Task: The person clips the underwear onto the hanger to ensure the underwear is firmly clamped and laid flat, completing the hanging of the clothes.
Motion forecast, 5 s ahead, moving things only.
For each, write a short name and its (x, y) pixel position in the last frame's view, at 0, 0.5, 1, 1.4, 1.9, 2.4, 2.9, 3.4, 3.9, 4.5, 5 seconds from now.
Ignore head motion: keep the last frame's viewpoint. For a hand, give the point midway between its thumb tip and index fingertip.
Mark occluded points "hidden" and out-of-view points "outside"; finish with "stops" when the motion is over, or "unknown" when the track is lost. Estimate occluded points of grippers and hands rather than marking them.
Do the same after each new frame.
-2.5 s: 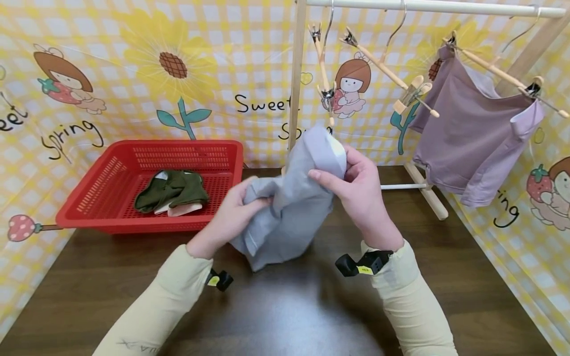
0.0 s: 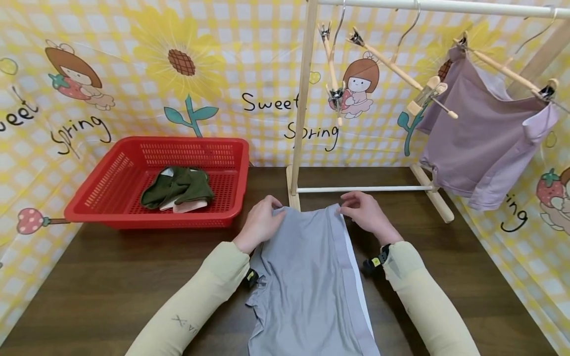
gray boxer underwear: (307, 282) (309, 279) (313, 277) (315, 276) (318, 276) (314, 279) (316, 281) (310, 279) stops
left hand: (273, 209) (269, 211) (266, 207) (266, 204) (281, 276) (259, 297) (277, 268) (271, 260) (278, 296) (287, 240) (288, 159)
right hand: (329, 207) (328, 208) (331, 217) (340, 211) (346, 246) (347, 297) (334, 252) (326, 234) (327, 279) (325, 265) (324, 257)

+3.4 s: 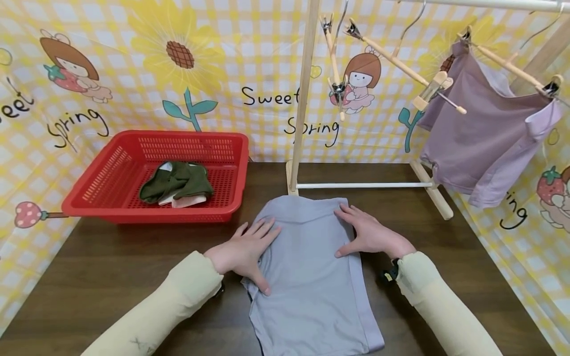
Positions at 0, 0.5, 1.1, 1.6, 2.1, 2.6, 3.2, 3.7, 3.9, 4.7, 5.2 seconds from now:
wooden clip hanger: (396, 60) (396, 60) (396, 60) (396, 60) (396, 60) (396, 60) (396, 60) (396, 60) (396, 60) (385, 61) (386, 59)
left hand: (270, 256) (278, 291) (287, 236) (288, 155) (292, 124) stops
right hand: (325, 231) (326, 275) (325, 262) (323, 253) (321, 252) (326, 237) (381, 161) (458, 82) (452, 60) (380, 70) (378, 66)

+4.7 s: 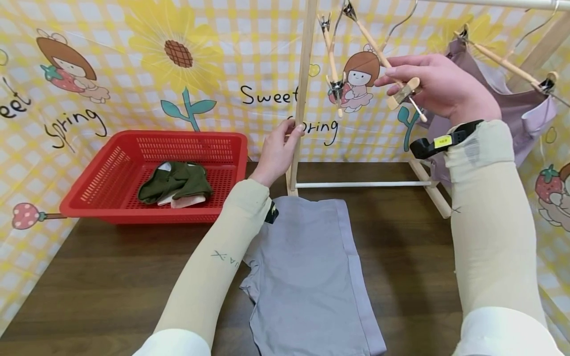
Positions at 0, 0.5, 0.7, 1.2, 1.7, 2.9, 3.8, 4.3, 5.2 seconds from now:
wooden clip hanger: (383, 59) (384, 57) (393, 51) (405, 59) (397, 101) (368, 230) (365, 252) stops
left hand: (292, 125) (292, 125) (292, 125) (292, 125) (292, 125) (292, 126) (292, 125) (292, 126) (283, 135)
right hand: (378, 68) (376, 64) (383, 58) (395, 69) (391, 111) (362, 234) (356, 256) (356, 261) (358, 234)

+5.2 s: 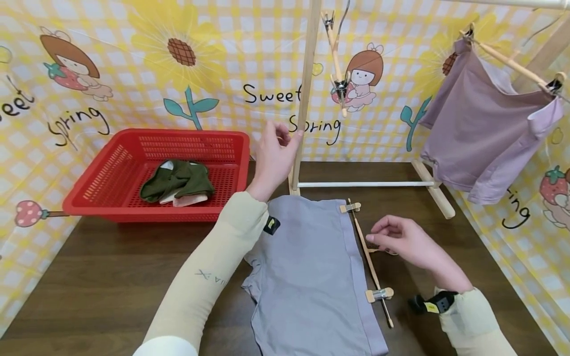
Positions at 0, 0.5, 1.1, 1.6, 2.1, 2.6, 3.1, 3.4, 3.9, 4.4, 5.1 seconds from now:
gray boxer underwear: (312, 276) (312, 276) (312, 276) (313, 276) (313, 276) (313, 275) (314, 273) (314, 273) (314, 272) (315, 270) (316, 257)
wooden clip hanger: (367, 253) (367, 253) (367, 252) (368, 249) (367, 248) (368, 249) (366, 252) (366, 252) (363, 253) (365, 245) (362, 234)
left hand: (286, 135) (315, 184) (322, 200) (324, 202) (321, 203) (321, 194) (318, 191) (319, 192) (323, 193) (314, 194) (283, 180)
right hand: (360, 235) (361, 203) (349, 205) (347, 201) (345, 200) (344, 200) (341, 200) (340, 199) (335, 200) (340, 194) (342, 187)

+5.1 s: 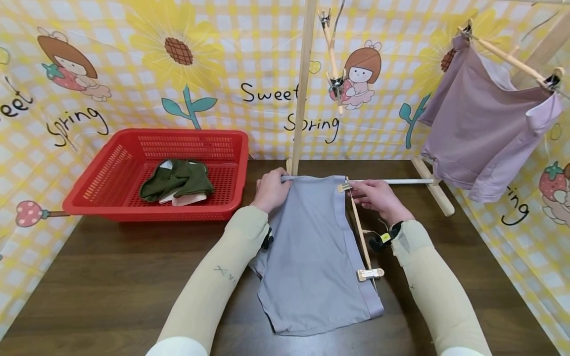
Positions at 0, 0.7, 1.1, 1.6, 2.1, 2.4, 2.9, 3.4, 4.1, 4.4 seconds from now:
left hand: (281, 178) (285, 180) (301, 190) (328, 235) (351, 296) (355, 315) (350, 307) (349, 292) (345, 287) (347, 285)
right hand: (341, 185) (345, 187) (356, 188) (366, 220) (367, 266) (365, 269) (369, 264) (376, 272) (379, 267) (380, 266)

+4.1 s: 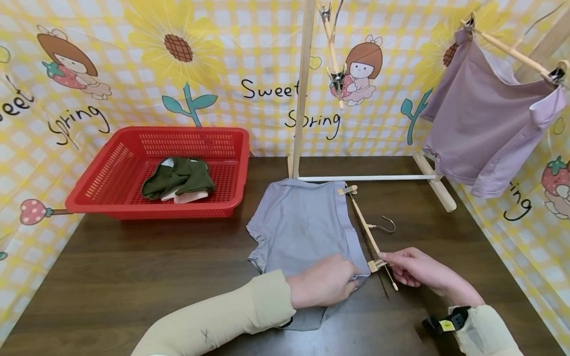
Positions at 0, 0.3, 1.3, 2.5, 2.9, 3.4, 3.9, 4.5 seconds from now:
gray boxer underwear: (307, 249) (307, 250) (307, 248) (320, 257) (320, 256) (324, 253) (337, 237) (369, 210)
wooden clip hanger: (368, 229) (367, 229) (365, 228) (366, 225) (367, 221) (369, 218) (376, 197) (395, 163)
left hand: (346, 284) (348, 282) (354, 270) (312, 168) (290, 130) (291, 114) stops
right hand: (381, 263) (382, 262) (364, 250) (352, 219) (355, 216) (356, 213) (365, 193) (381, 157)

